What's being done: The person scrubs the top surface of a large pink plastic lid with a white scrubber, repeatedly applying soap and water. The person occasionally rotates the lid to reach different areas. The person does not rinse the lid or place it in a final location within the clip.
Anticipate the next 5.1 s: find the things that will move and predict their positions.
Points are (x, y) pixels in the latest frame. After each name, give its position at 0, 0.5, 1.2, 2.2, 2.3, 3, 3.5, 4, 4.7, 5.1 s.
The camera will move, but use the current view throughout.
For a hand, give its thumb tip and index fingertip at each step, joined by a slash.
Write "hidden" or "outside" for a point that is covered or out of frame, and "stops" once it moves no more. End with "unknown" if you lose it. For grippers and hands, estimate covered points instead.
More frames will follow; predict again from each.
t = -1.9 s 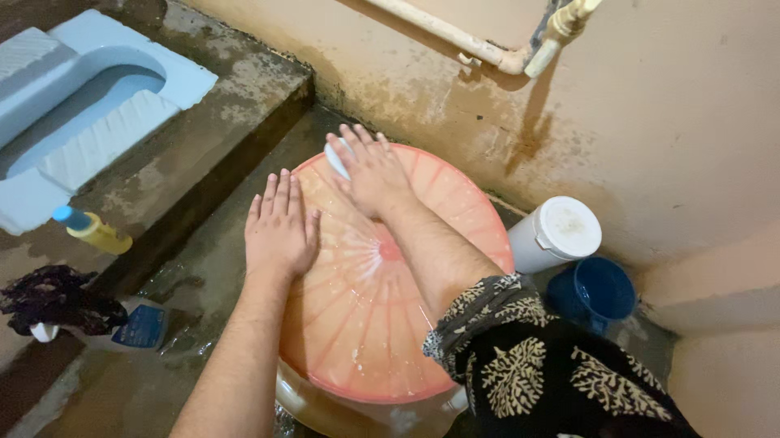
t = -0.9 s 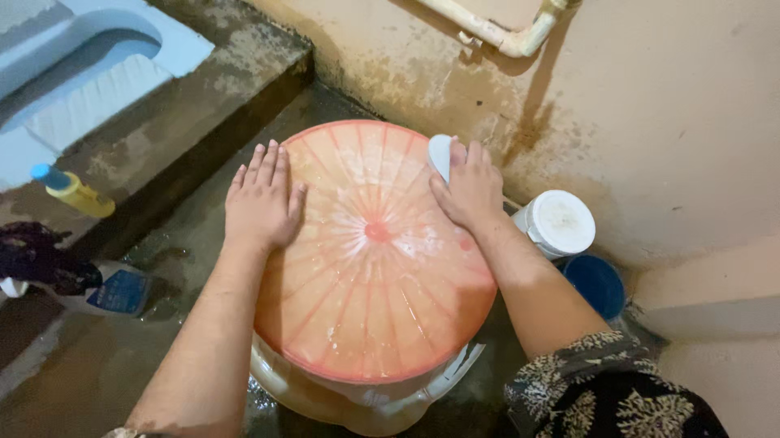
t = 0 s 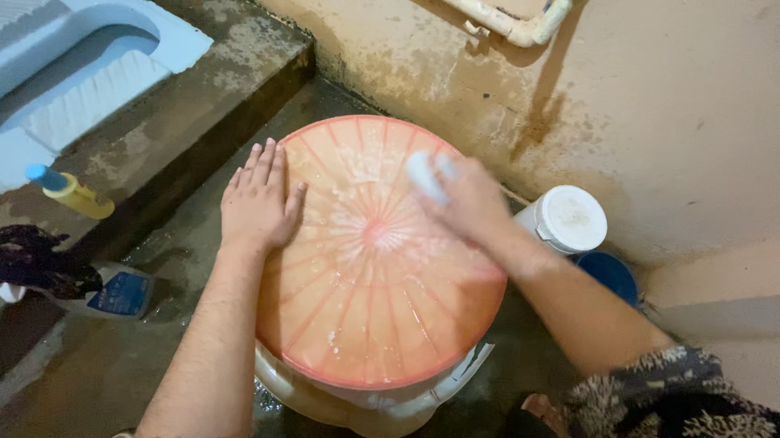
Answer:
white oval scrub brush: (429, 176) (384, 205) (423, 137) (352, 197) (342, 191) (318, 175) (313, 174) (283, 145) (294, 156) (278, 140)
left hand: (301, 183)/(277, 145) (303, 182)/(277, 144) (302, 183)/(277, 144) (296, 188)/(272, 149) (295, 187)/(272, 148) (299, 194)/(266, 152) stops
right hand: (425, 196)/(438, 171) (381, 229)/(386, 185) (406, 160)/(440, 123) (351, 226)/(334, 188) (344, 218)/(324, 181) (318, 201)/(299, 167) (313, 201)/(293, 166) (283, 174)/(266, 135) (294, 182)/(277, 145) (277, 167)/(260, 128)

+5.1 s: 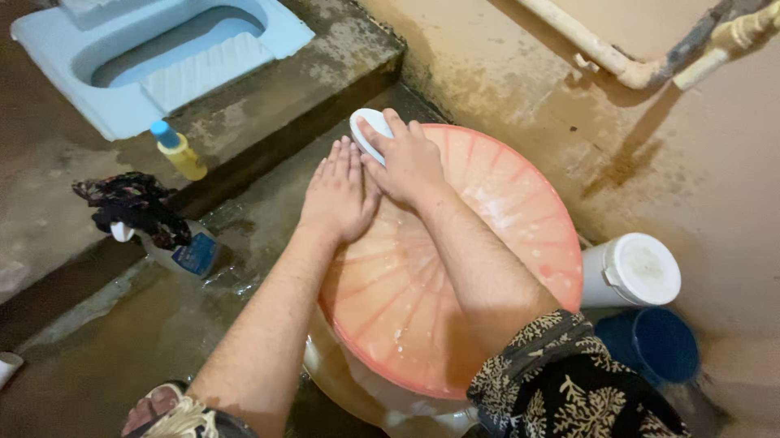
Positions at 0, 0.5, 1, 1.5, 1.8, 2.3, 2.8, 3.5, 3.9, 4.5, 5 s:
white oval scrub brush: (373, 135) (412, 187) (382, 136) (412, 183) (415, 191) (375, 127) (430, 207) (377, 139) (420, 198) (411, 122) (400, 173)
right hand: (366, 161)/(359, 121) (406, 215)/(401, 176) (371, 155)/(371, 120) (408, 212)/(401, 171) (409, 218)/(402, 180) (365, 152)/(361, 112) (427, 235)/(410, 197) (371, 164)/(364, 128) (414, 227)/(402, 185) (397, 144)/(399, 106) (395, 198)/(383, 163)

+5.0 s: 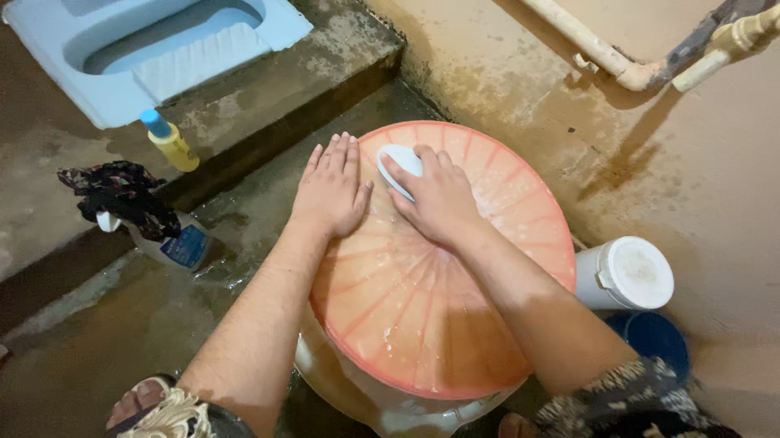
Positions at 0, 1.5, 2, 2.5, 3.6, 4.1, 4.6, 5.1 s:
white oval scrub brush: (401, 170) (398, 168) (397, 164) (397, 162) (389, 145) (456, 139) (395, 160) (499, 148)
right hand: (396, 195)/(384, 160) (385, 193)/(381, 153) (385, 187)/(381, 150) (388, 192)/(385, 150) (377, 171)/(378, 126) (438, 162)/(450, 118) (391, 191)/(384, 146) (476, 169)/(507, 126)

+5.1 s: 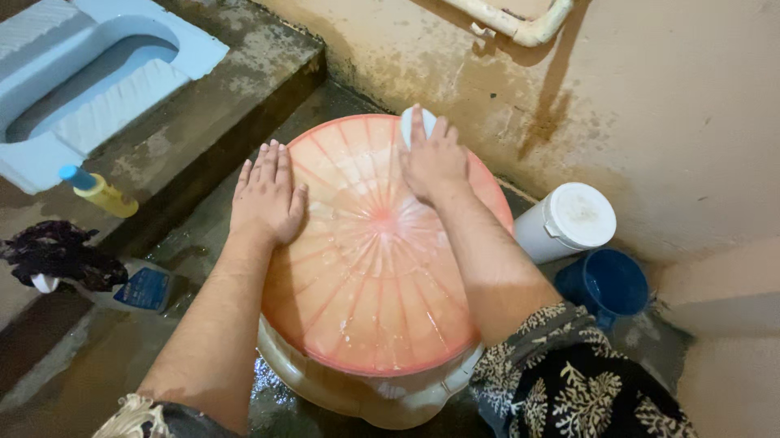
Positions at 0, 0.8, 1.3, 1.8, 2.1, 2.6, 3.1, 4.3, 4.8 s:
white oval scrub brush: (419, 131) (426, 137) (354, 185) (352, 191) (348, 220) (332, 193) (340, 243) (338, 229) (340, 189)
right hand: (402, 155)/(422, 110) (408, 156)/(425, 112) (345, 206)/(339, 162) (352, 218)/(338, 172) (356, 252)/(332, 207) (334, 219)/(321, 177) (346, 273)/(318, 234) (339, 257)/(321, 215) (335, 215)/(328, 170)

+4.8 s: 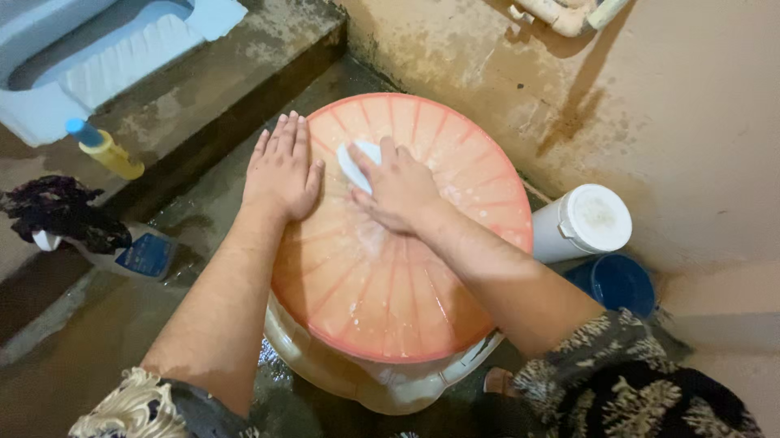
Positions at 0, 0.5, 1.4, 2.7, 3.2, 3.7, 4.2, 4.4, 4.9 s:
white oval scrub brush: (361, 165) (354, 242) (350, 200) (337, 207) (344, 142) (345, 160) (356, 161) (375, 119) (344, 174)
left hand: (318, 160)/(298, 117) (318, 160)/(299, 117) (319, 162)/(299, 119) (309, 157)/(303, 123) (293, 152)/(297, 124) (288, 145)/(288, 126) (292, 147)/(292, 131) (290, 153)/(292, 129) (287, 158)/(292, 129)
right hand: (353, 192)/(350, 145) (359, 274)/(338, 229) (349, 229)/(340, 182) (335, 234)/(323, 189) (341, 167)/(337, 121) (342, 187)/(336, 140) (349, 184)/(346, 141) (363, 144)/(368, 93) (342, 199)/(336, 154)

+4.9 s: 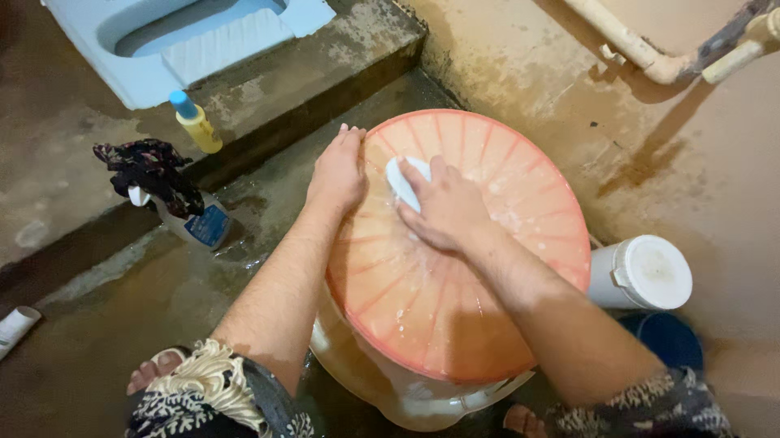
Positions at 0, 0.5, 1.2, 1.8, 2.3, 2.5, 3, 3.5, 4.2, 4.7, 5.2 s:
white oval scrub brush: (408, 183) (378, 145) (394, 155) (411, 104) (373, 135) (377, 105) (414, 154) (375, 109) (400, 153) (404, 99) (414, 169)
left hand: (352, 158)/(362, 131) (352, 149)/(353, 127) (349, 150)/(346, 122) stops
right hand: (402, 207)/(403, 162) (369, 168)/(372, 119) (384, 178)/(389, 133) (396, 126)/(412, 79) (357, 155)/(366, 104) (364, 128)/(377, 79) (401, 175)/(414, 131) (364, 134)/(374, 82) (389, 176)/(400, 131) (392, 124)/(403, 71) (405, 186)/(407, 143)

